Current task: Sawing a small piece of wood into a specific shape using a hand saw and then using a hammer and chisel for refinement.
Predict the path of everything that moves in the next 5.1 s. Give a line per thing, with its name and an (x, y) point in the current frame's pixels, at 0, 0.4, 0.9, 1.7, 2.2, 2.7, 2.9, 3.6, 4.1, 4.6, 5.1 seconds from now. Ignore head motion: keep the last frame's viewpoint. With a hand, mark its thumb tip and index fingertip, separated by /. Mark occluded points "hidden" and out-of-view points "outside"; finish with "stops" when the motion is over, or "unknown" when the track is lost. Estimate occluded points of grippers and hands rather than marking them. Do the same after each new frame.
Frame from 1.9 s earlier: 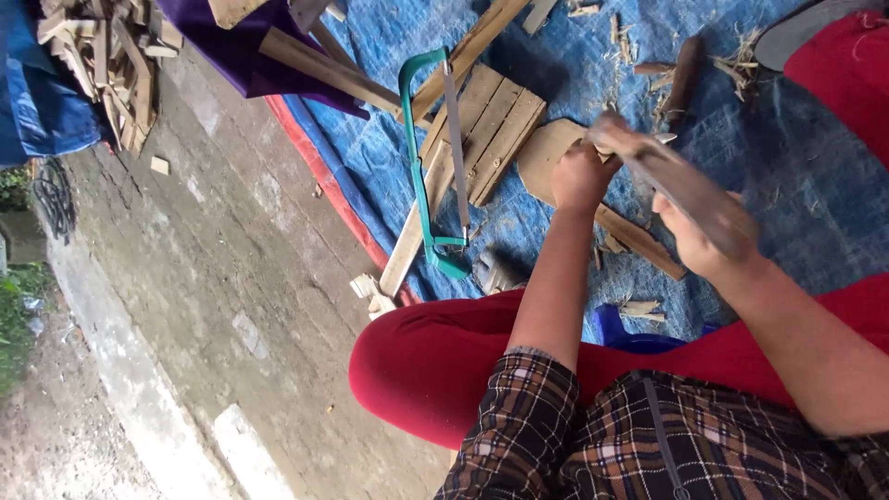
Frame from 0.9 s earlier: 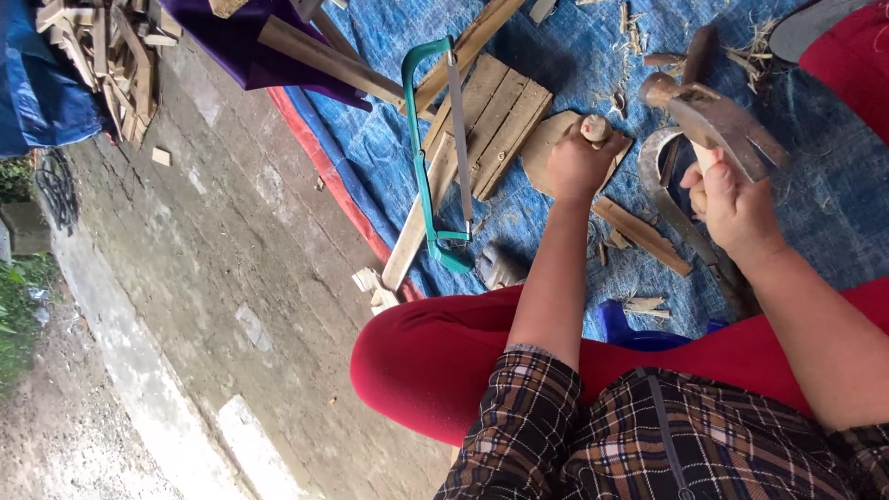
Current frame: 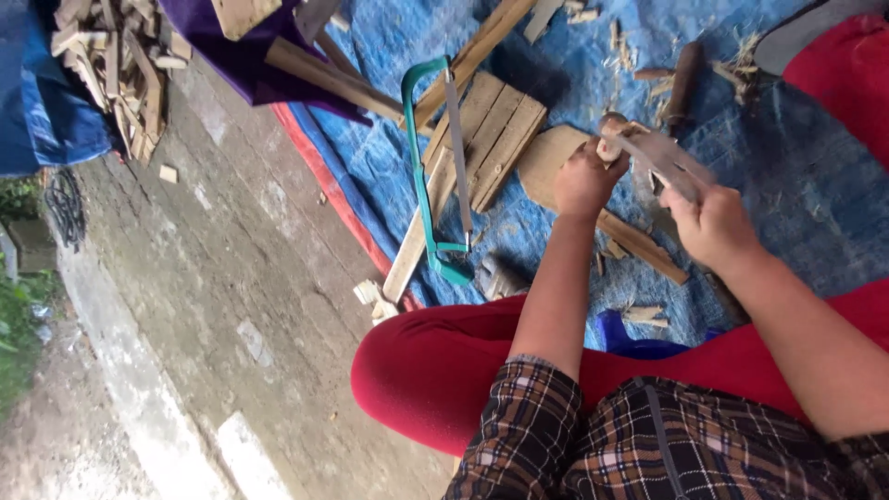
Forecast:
claw hammer: (667, 169) (670, 163) (669, 170) (694, 153) (675, 172) (662, 173) (695, 168) (715, 153) (702, 155) (649, 187) (758, 143)
wooden-handled chisel: (608, 153) (612, 142) (604, 149) (601, 153) (615, 151) (612, 152) (599, 151) (591, 151) (598, 153) (590, 126) (612, 42)
left hand: (625, 154)/(598, 136) (630, 157)/(613, 130) (622, 152)/(599, 141) (617, 157)/(599, 146) (627, 163)/(610, 143) (628, 160)/(612, 132) (622, 155)/(603, 149) (611, 157)/(592, 154) (616, 158)/(598, 153) (580, 160)/(575, 152) (566, 165)/(570, 156)
right hand: (678, 193)/(671, 196) (678, 198)/(672, 177) (678, 199)/(677, 183) (699, 177)/(683, 187) (687, 199)/(683, 184) (679, 200)/(675, 196) (699, 195)/(679, 197) (713, 181)/(708, 169) (707, 181)/(694, 179) (668, 197)/(680, 207) (757, 181)/(727, 180)

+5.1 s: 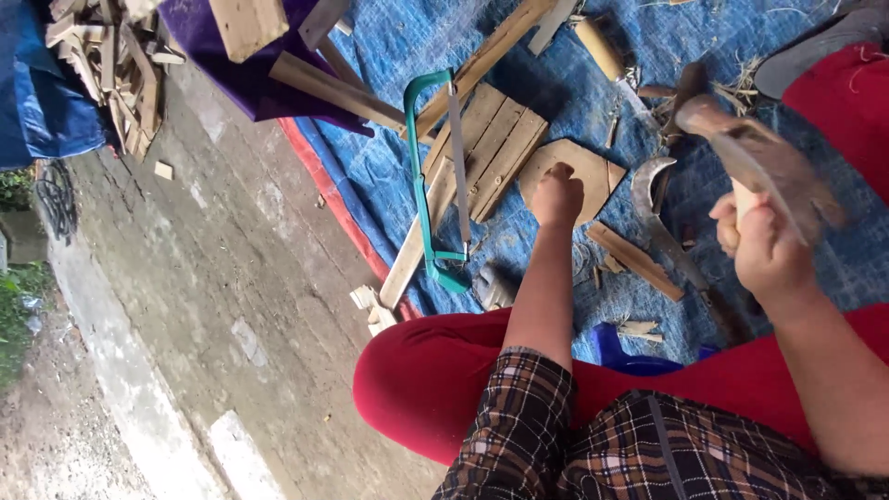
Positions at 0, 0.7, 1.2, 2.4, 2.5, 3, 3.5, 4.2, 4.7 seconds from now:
claw hammer: (750, 174) (790, 205) (783, 178) (692, 232) (647, 199) (635, 221) (646, 202) (721, 212) (703, 167)
wooden-handled chisel: (611, 67) (617, 64) (604, 102) (601, 182) (601, 182) (603, 183) (603, 183) (602, 175) (576, 175)
left hand: (565, 184)/(569, 174) (627, 70)/(595, 67) (612, 122)/(610, 103) (612, 195)/(600, 167) (616, 194)/(606, 164) (614, 194)/(600, 166) (614, 192)/(602, 164) (612, 189)/(595, 163) (595, 189)/(581, 192)
right hand: (750, 210)/(721, 208) (786, 233)/(743, 224) (744, 217)/(740, 211) (707, 257)/(686, 230) (661, 234)/(667, 232) (634, 200)/(615, 174) (664, 226)/(659, 207) (677, 215)/(669, 211) (702, 192)/(681, 227)

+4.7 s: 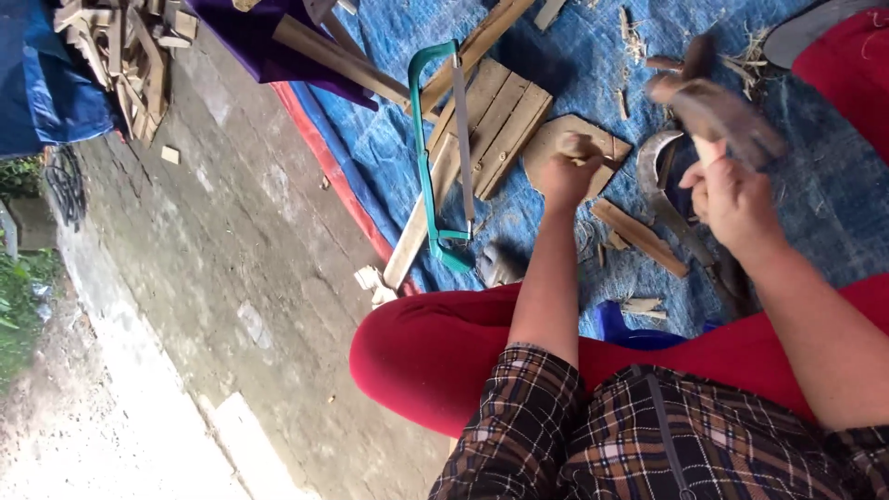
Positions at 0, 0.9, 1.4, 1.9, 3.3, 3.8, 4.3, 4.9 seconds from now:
claw hammer: (711, 132) (713, 132) (690, 143) (691, 236) (679, 160) (693, 143) (699, 155) (647, 173)
left hand: (600, 163)/(586, 168) (587, 159)/(587, 146) (596, 161)/(590, 145) (554, 145)/(567, 138) (618, 163)/(599, 141) (593, 153)/(579, 145) (607, 149)/(583, 146) (613, 154)/(596, 138)
right hand: (710, 158)/(688, 196) (716, 157)/(690, 191) (694, 169)/(676, 200) (651, 224)/(662, 231) (683, 186)/(669, 180) (701, 167)/(683, 175) (705, 178)/(684, 184) (677, 203)/(669, 190)

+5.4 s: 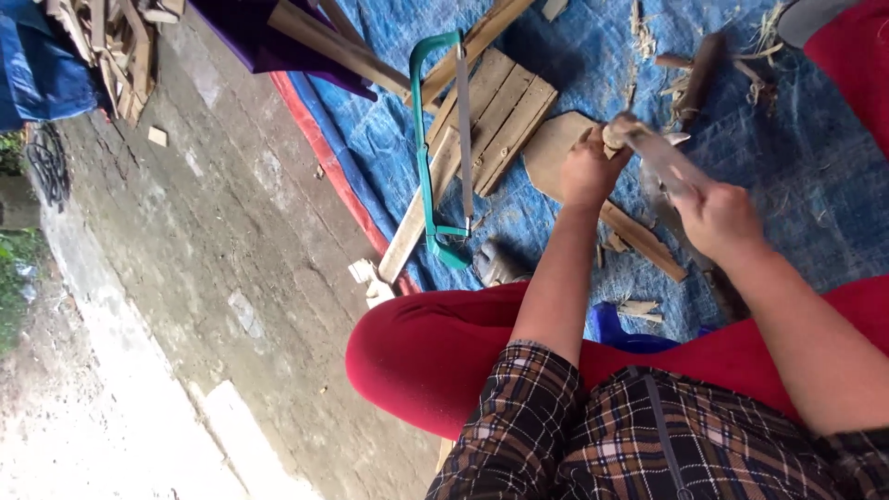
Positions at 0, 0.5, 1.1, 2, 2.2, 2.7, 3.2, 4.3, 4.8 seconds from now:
claw hammer: (667, 167) (672, 173) (761, 137) (764, 158) stops
wooden-handled chisel: (613, 139) (620, 146) (527, 180) (520, 214) stops
thin octagonal wood piece: (557, 151) (557, 151) (557, 151) (580, 155) (579, 156) (566, 157) (604, 131) (619, 136) (586, 147)
left hand: (630, 146)/(610, 132) (626, 154)/(606, 132) (528, 172)/(532, 174) (550, 178)/(543, 185) (563, 179)/(549, 192) (551, 191)/(549, 195) (535, 140)/(568, 141) (568, 168)/(584, 168) (532, 169)/(542, 171)
right hand: (685, 200)/(669, 171) (678, 194)/(681, 193) (749, 146)/(763, 169) (703, 170)/(712, 159) (692, 176)/(699, 165) (616, 146)/(621, 127) (637, 146)/(629, 136) (670, 126)/(662, 119) (674, 218)/(705, 213)

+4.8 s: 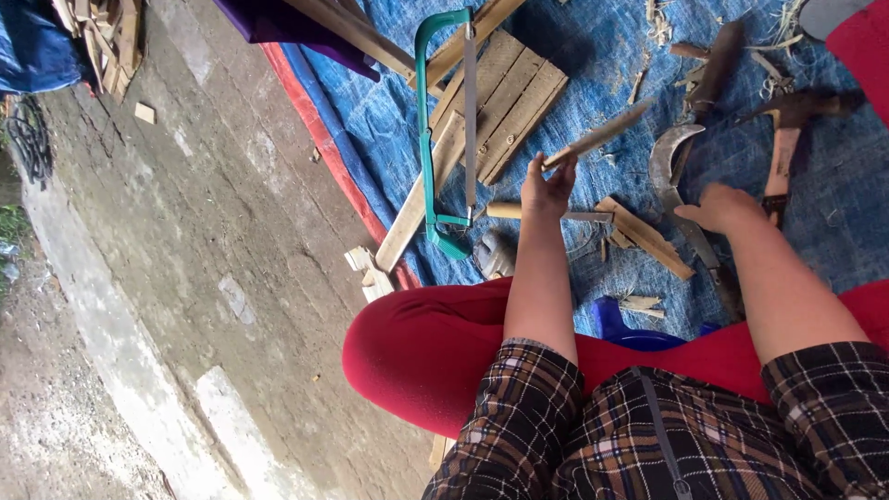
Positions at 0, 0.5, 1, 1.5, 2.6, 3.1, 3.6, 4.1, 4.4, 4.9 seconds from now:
thin octagonal wood piece: (597, 136) (570, 131) (574, 136) (540, 116) (580, 168) (581, 173) (571, 178) (561, 148) (584, 104) (575, 101)
teal hacksaw: (425, 139) (425, 139) (425, 139) (425, 139) (425, 139) (458, 137) (467, 149) (459, 125) (497, 96) (647, 101)
slatted wooden board: (506, 101) (506, 101) (506, 101) (506, 101) (527, 101) (552, 160) stops
left hand: (539, 157)/(548, 160) (533, 160)/(533, 163) (521, 160)/(528, 162) (505, 159)/(516, 160) (518, 183)/(500, 199) (462, 159)/(435, 158) (473, 165)/(462, 160) (473, 143)/(479, 135) (519, 102)/(510, 110) (662, 40)/(662, 40)
right hand: (682, 213)/(712, 209) (684, 197)/(699, 201) (671, 169)/(680, 165) (646, 183)/(648, 182) (612, 132)/(627, 134) (649, 153)/(653, 142) (597, 190)/(629, 180) (608, 135)/(603, 144) (636, 79)/(655, 73) (604, 263)/(633, 197)

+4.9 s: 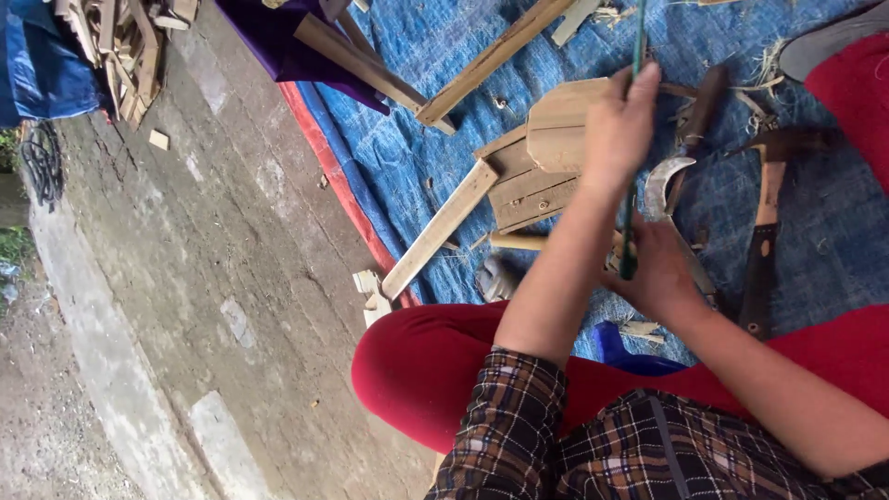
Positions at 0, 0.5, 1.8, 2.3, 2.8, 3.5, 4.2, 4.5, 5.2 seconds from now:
thin octagonal wood piece: (569, 126) (566, 134) (580, 148) (555, 120) (566, 137) (564, 152) stops
teal hacksaw: (635, 125) (724, 145) (667, 150) (707, 139) (670, 155) (646, 179) (636, 151) (641, 170) (642, 163)
left hand: (649, 72)/(649, 73) (653, 105)/(641, 123) (538, 163)/(525, 163) (519, 167)/(537, 158) (523, 164)/(520, 151) (551, 164)/(519, 150) (585, 182)/(567, 141) (594, 182)/(569, 141) (586, 187)/(567, 142)
right hand: (599, 280)/(626, 217) (693, 277)/(691, 251) (687, 272)/(687, 227) (708, 272)/(701, 219) (693, 279)/(688, 229) (678, 282)/(672, 244) (666, 225)/(658, 209) (683, 261)/(674, 244) (680, 251)/(668, 235)

